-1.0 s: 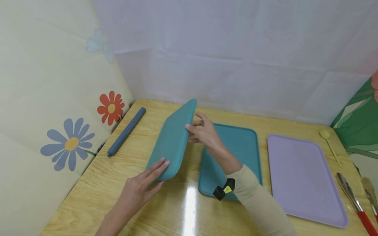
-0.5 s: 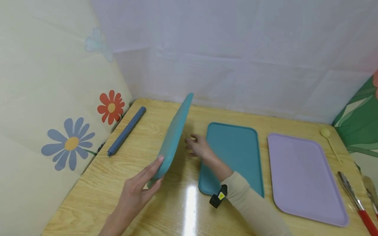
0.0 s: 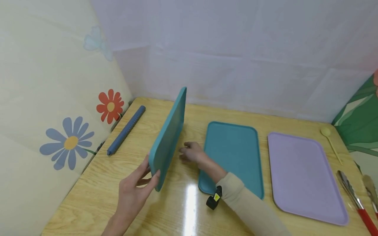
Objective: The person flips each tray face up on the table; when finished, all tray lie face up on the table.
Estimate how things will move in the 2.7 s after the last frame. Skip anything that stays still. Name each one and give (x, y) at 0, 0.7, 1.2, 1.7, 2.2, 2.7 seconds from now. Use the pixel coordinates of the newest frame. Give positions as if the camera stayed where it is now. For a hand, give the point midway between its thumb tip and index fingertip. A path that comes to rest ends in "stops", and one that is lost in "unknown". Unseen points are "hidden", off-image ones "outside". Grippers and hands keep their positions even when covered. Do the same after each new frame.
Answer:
teal tray: (169, 138) (158, 140) (158, 143) (155, 148) (158, 150) hidden
left hand: (144, 163) (131, 156) (121, 153) (117, 133) (121, 137) unknown
right hand: (171, 145) (170, 150) (173, 150) (176, 149) (179, 147) unknown

